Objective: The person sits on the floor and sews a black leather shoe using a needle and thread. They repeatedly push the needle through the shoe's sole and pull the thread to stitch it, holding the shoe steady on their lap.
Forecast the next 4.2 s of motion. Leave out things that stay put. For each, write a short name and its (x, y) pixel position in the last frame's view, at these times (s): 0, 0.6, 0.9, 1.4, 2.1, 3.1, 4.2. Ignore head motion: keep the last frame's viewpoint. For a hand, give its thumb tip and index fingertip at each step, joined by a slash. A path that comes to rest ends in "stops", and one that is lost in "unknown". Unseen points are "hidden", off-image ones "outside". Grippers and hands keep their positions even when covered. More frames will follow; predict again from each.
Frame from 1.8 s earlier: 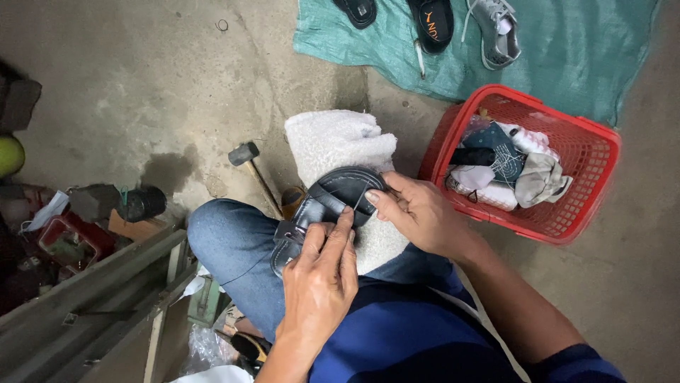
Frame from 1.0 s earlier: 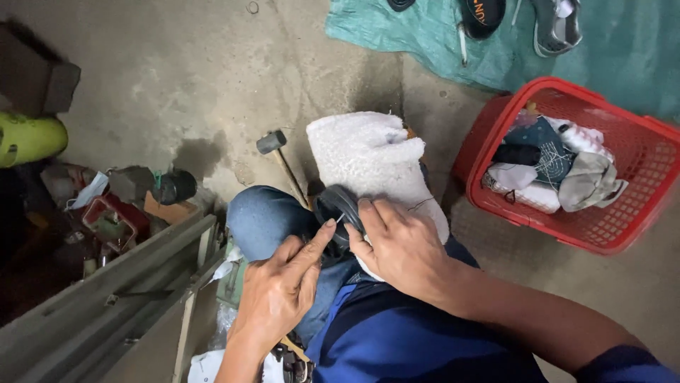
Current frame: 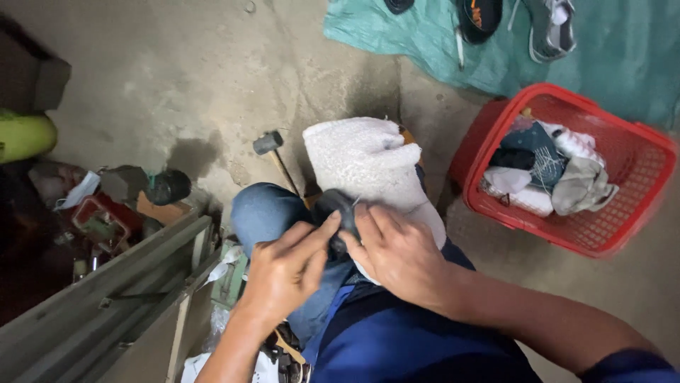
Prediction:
black leather sandal: (336, 221) (309, 242) (313, 241) (312, 235) (323, 238) (324, 242) (316, 247)
stitching awl with wooden handle: (340, 215) (270, 257) (278, 258) (298, 249) (300, 248) (311, 248) (296, 266)
black thread: (419, 207) (406, 198) (361, 177) (360, 198) (360, 198) (379, 200) (370, 192)
left hand: (320, 242)/(338, 217) (266, 265)/(275, 256) (279, 266)/(283, 254) (300, 254)/(291, 268) (294, 257)/(298, 258) (294, 267)/(312, 250) (311, 267)/(291, 281)
right hand: (340, 235)/(357, 208) (492, 160)/(483, 168) (418, 203)/(427, 188) (311, 262)/(319, 229) (329, 225)/(308, 208) (344, 252)/(326, 244) (342, 262)/(302, 260)

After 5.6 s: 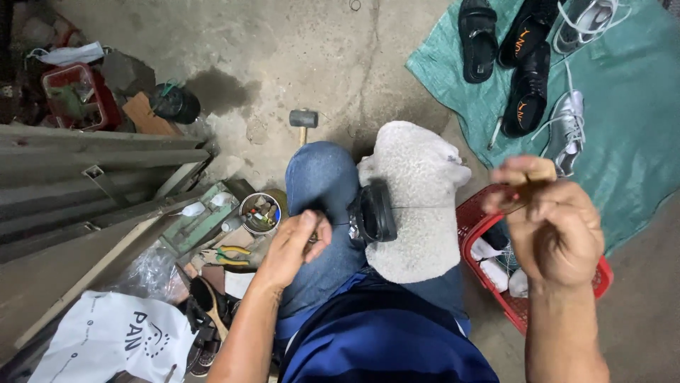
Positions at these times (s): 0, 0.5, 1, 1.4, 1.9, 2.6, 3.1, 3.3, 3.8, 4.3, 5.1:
black leather sandal: (373, 214) (382, 212) (389, 207) (391, 208) (399, 210) (402, 204) (401, 211) (402, 209) (412, 206) (396, 212) (406, 211)
stitching awl with wooden handle: (316, 234) (334, 223) (376, 255) (382, 239) (390, 208) (375, 233) (365, 210) (373, 215) (404, 201) (273, 254) (373, 245)
black thread: (420, 207) (363, 214) (327, 220) (312, 224) (305, 230) (362, 213) (397, 202) (308, 229) (308, 227) (320, 243) (329, 217)
left hand: (316, 215)/(328, 245) (356, 213)/(363, 207) (401, 246)/(387, 257) (392, 227)/(374, 245) (394, 206)/(392, 202) (412, 242)/(415, 223) (389, 205)/(393, 198) (389, 207)/(402, 201) (403, 199)/(400, 197) (267, 260)/(266, 272) (395, 241)/(403, 237)
right hand: (539, 204)/(537, 226) (386, 228)/(397, 183) (408, 220)/(414, 196) (411, 217)/(416, 201) (419, 212)/(422, 201) (421, 212)/(424, 202) (422, 211)/(425, 208) (425, 208)/(427, 209) (424, 209)/(428, 205) (431, 213)/(435, 206) (453, 222)/(452, 223)

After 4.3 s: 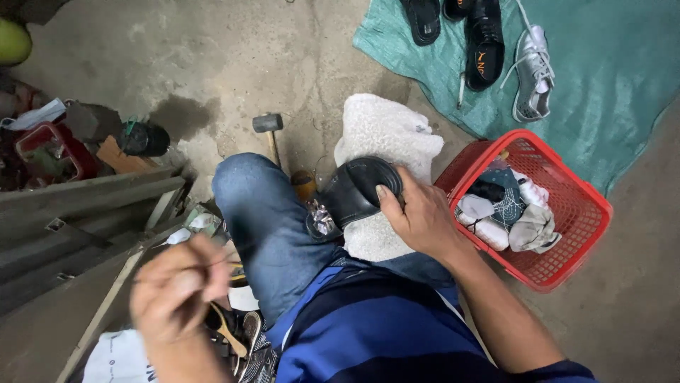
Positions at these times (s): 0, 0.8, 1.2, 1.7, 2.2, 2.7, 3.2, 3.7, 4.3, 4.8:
black leather sandal: (354, 196) (356, 192) (354, 190) (356, 188) (358, 188) (359, 190) (373, 211) (384, 208) (388, 203) (350, 204)
stitching awl with wooden handle: (207, 268) (326, 235) (356, 235) (362, 227) (346, 225) (339, 222) (323, 178) (390, 165) (393, 163) (342, 176)
black thread: (271, 245) (273, 218) (404, 171) (404, 176) (270, 216) (266, 220) stops
left hand: (199, 276)/(205, 288) (347, 227)/(355, 220) (383, 230)/(391, 221) (375, 227)/(394, 218) (370, 212)/(382, 205) (352, 214)/(363, 201) (317, 211)/(317, 174) (377, 189)/(390, 164) (379, 188)/(391, 162) (313, 201)/(338, 173)
right hand: (382, 190)/(388, 181) (406, 194)/(408, 195) (489, 127)/(497, 145) (424, 209)/(420, 170) (385, 214)/(416, 203) (382, 204)/(406, 206) (405, 161)/(421, 182) (411, 159)/(424, 177) (411, 165)/(429, 180) (357, 178)/(375, 183)

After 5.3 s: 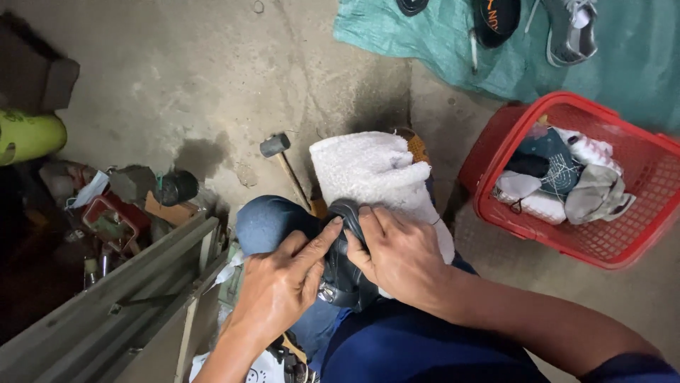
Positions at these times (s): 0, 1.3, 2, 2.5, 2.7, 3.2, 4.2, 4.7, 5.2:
black leather sandal: (343, 259) (290, 322) (333, 252) (322, 245) (319, 249) (306, 259) (321, 245) stops
stitching awl with wooden handle: (338, 222) (252, 334) (308, 257) (292, 253) (291, 252) (288, 254) (265, 283) (283, 281) (290, 284)
black thread: (267, 297) (267, 297) (370, 211) (340, 245) (334, 225) (308, 236) (309, 269) (325, 244) (323, 230)
left hand: (318, 255)/(336, 219) (250, 341)/(262, 327) (310, 262)/(314, 263) (295, 257)/(298, 246) (298, 257)/(300, 245) (303, 256)/(287, 272) (280, 265)/(279, 269) (303, 269)/(303, 267) (296, 278)/(293, 289)
right hand: (347, 227)/(363, 214) outside/(278, 371) (377, 244)/(359, 218) (343, 277)/(333, 278) (318, 248)/(305, 238) (311, 255)/(277, 237) (368, 280)/(356, 293) (312, 257)/(297, 221) (318, 252)/(301, 217)

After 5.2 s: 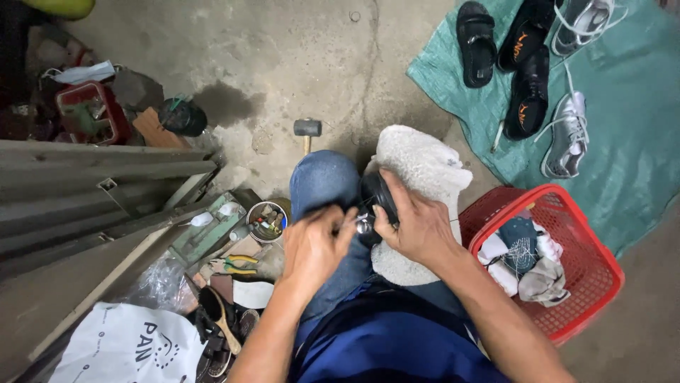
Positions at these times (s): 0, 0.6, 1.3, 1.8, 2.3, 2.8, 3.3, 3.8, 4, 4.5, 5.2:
black leather sandal: (374, 207) (385, 211) (384, 214) (384, 214) (395, 206) (395, 205) (397, 203) (378, 217) stops
stitching awl with wooden handle: (343, 224) (319, 237) (150, 336) (189, 268) (371, 233) (380, 243) (394, 246) (352, 240) (304, 219) (265, 207) (277, 200)
black thread: (364, 202) (354, 217) (323, 233) (432, 185) (451, 188) (458, 203) (451, 186) (424, 211) (437, 207) stops
left hand: (355, 220)/(341, 232) (336, 239)/(339, 246) (193, 323)/(189, 322) (208, 259)/(193, 251) (390, 218)/(400, 207) (392, 226)/(405, 211) (405, 221)/(419, 209) (370, 221)/(375, 210) (306, 203)/(298, 185) (266, 200)/(260, 182) (279, 190)/(274, 176)
right hand: (379, 208)/(381, 171) (417, 197)/(413, 161) (433, 190)/(445, 210) (458, 188)/(472, 210) (521, 190)/(526, 212) (612, 204)/(586, 234) (406, 223)/(442, 231) (461, 191)/(449, 194) (485, 175)/(487, 184) (480, 145)/(485, 143) (490, 143)/(491, 141)

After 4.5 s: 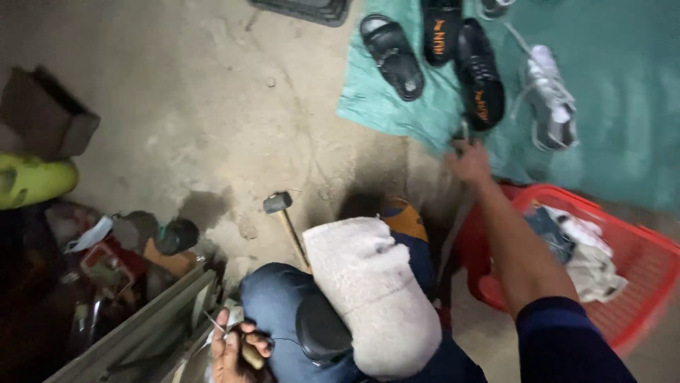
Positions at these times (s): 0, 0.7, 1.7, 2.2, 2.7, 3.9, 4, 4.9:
black leather sandal: (322, 328) (322, 328) (322, 328) (322, 328) (322, 328) (344, 313) (352, 326) (369, 336)
stitching awl with wooden handle: (236, 340) (238, 338) outside outside outside outside outside (340, 326)
white wax stick: (465, 132) (452, 146) (321, 282) (329, 273) (343, 262) (456, 143) stops
left hand: (232, 336)/(225, 315) (234, 331)/(231, 310) outside outside outside outside outside (337, 350)/(342, 320)
right hand: (447, 152)/(455, 143) (446, 160)/(449, 154) (311, 350)/(299, 342) (304, 366)/(302, 365) (321, 352)/(322, 357) (356, 315)/(369, 308) (370, 301)/(372, 296) (375, 297)/(395, 309)

